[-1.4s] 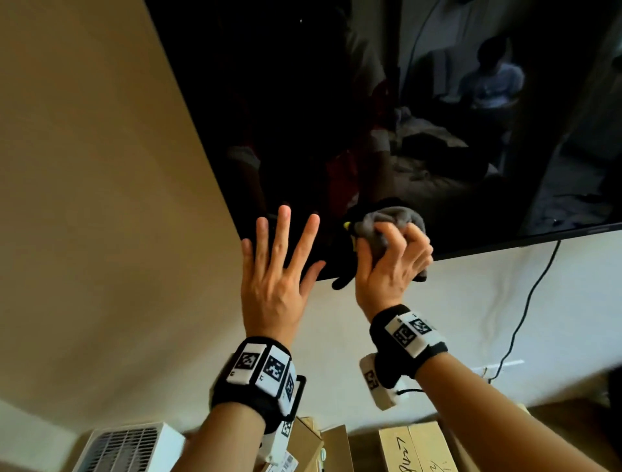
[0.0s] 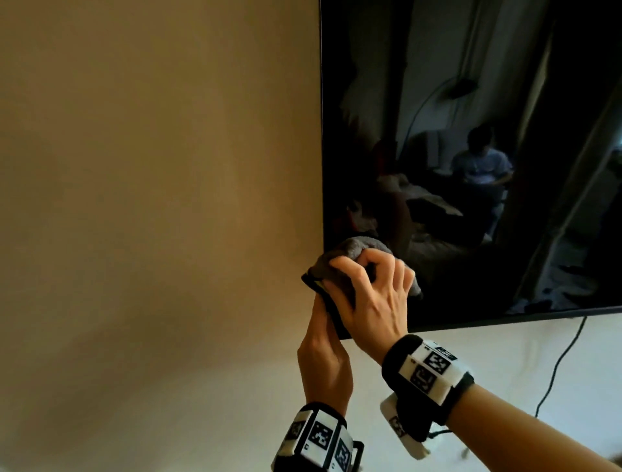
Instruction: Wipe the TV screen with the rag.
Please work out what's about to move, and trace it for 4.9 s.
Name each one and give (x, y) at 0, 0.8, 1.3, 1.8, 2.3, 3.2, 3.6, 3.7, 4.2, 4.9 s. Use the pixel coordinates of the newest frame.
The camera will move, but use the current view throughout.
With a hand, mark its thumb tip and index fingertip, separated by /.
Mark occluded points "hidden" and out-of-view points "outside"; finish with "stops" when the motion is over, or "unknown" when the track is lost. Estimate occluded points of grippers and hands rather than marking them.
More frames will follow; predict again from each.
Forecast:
dark gray rag: (358, 265) outside outside outside outside outside outside outside outside outside
left hand: (338, 308)/(329, 281) (332, 249)/(320, 213) (325, 201)/(312, 172) (339, 148)/(306, 116) (452, 121)/(429, 56) (524, 42)/outside outside outside outside outside
right hand: (330, 273)/(338, 252) outside outside outside outside outside outside outside outside outside

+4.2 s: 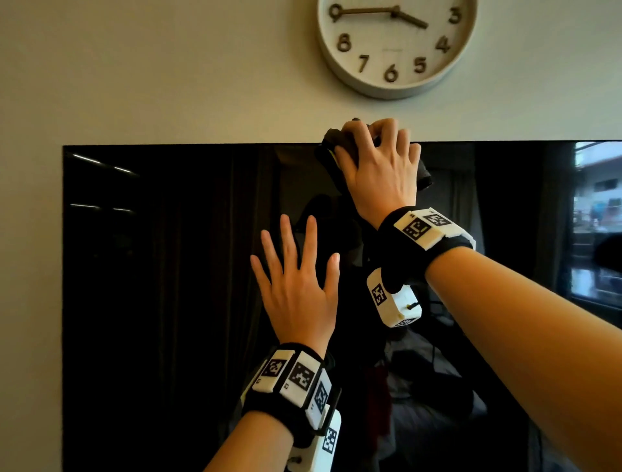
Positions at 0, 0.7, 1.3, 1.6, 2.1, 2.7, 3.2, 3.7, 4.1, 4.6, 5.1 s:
dark gray rag: (369, 151) (522, 155) outside outside outside outside outside outside outside outside outside
left hand: (337, 257)/(311, 224) (486, 246)/(464, 208) (546, 255)/(520, 215) outside/(607, 212) outside outside outside outside outside outside outside/(529, 455)
right hand: (346, 148)/(355, 134) (499, 145)/(504, 132) (615, 145)/(615, 133) outside outside outside outside outside outside outside outside

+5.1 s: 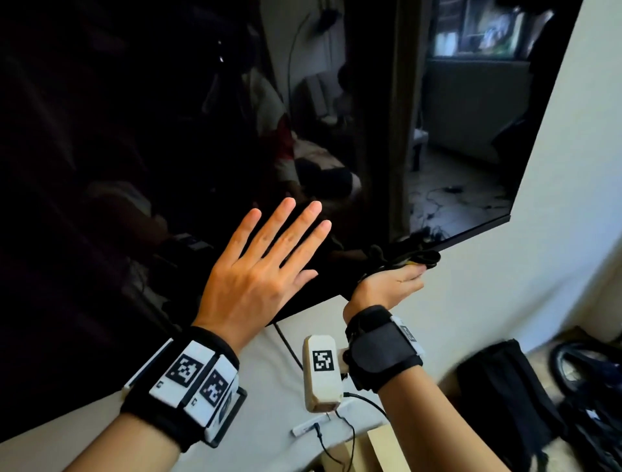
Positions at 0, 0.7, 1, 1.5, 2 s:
dark gray rag: (394, 265) (303, 304) (226, 337) (100, 394) outside
left hand: (308, 261)/(315, 216) (140, 316)/(135, 272) (13, 355)/outside outside outside
right hand: (420, 266)/(399, 264) (303, 306)/(315, 304) (226, 338)/(247, 330) (87, 398)/(120, 384) outside

